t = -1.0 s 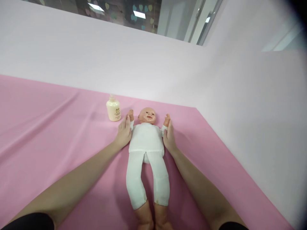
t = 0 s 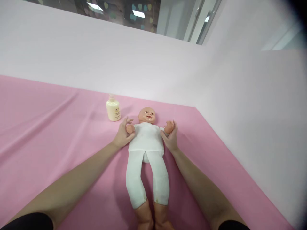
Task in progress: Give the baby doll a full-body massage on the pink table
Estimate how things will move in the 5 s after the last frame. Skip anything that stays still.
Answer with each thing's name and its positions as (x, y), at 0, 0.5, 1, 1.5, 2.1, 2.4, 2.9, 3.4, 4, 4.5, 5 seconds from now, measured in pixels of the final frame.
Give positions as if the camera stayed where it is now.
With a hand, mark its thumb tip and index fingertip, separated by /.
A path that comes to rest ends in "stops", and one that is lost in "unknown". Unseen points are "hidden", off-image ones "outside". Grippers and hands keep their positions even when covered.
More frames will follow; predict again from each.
right hand: (162, 131)/(173, 120) (162, 130)/(171, 120) (162, 131)/(165, 123) (160, 132)/(171, 121) (163, 130)/(170, 120) (162, 130)/(167, 121) (162, 130)/(175, 119) unknown

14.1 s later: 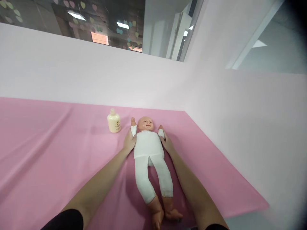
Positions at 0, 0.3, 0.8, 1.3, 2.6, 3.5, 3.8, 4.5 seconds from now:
left hand: (137, 134)/(135, 128) (136, 135)/(133, 129) (136, 134)/(134, 129) (141, 140)/(141, 133) (145, 140)/(143, 135) (123, 127)/(125, 130) (121, 127)/(124, 130) (134, 132)/(133, 130)
right hand: (161, 136)/(163, 129) (162, 136)/(163, 129) (161, 136)/(164, 128) (158, 141)/(161, 133) (158, 141)/(158, 135) (177, 137)/(185, 132) (172, 156)/(167, 152) (176, 169)/(164, 179)

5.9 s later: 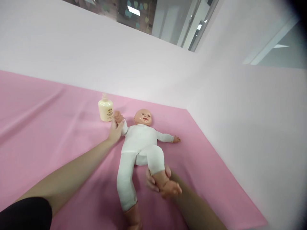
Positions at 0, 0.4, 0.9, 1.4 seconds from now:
left hand: (124, 121)/(123, 118) (137, 142)/(142, 136) unknown
right hand: (167, 173)/(151, 181) (158, 142)/(149, 152) (167, 196)/(146, 196) (168, 173)/(150, 174)

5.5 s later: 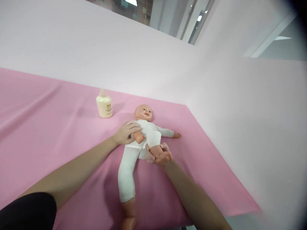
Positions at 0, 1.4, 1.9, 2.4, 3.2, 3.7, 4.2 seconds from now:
left hand: (137, 138)/(141, 131) (135, 136)/(139, 129) (126, 119)/(125, 118) (131, 126)/(131, 122) (120, 116)/(121, 112) (113, 114)/(107, 112) (103, 112)/(102, 113)
right hand: (159, 146)/(147, 153) (156, 141)/(148, 147) (154, 195)/(138, 189) (167, 170)/(149, 174) (156, 162)/(146, 166) (162, 165)/(148, 172) (157, 149)/(155, 155)

